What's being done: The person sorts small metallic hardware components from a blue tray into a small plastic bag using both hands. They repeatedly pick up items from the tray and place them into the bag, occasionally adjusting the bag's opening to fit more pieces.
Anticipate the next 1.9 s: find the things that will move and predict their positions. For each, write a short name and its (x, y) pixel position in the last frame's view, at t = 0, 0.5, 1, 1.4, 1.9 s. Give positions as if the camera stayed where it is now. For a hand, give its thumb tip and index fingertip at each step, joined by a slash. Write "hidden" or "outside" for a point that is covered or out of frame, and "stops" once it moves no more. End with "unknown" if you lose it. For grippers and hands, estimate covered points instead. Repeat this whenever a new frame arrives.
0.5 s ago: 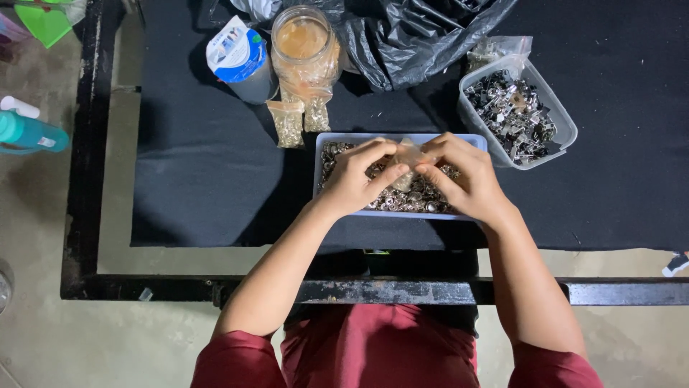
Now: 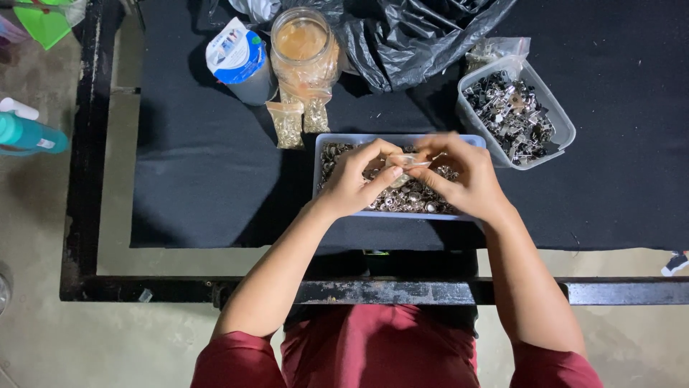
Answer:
small clear plastic bag of metal parts: (404, 170) (401, 174) (271, 148) (226, 132) (248, 113)
left hand: (402, 169)/(403, 162) (400, 166)/(402, 166) (255, 141)/(259, 135) (213, 122)/(216, 119) (249, 114)/(224, 94)
right hand: (413, 172)/(419, 155) (413, 166)/(411, 166) (396, 171)/(388, 155) (349, 195)/(338, 170) (332, 176)/(333, 177)

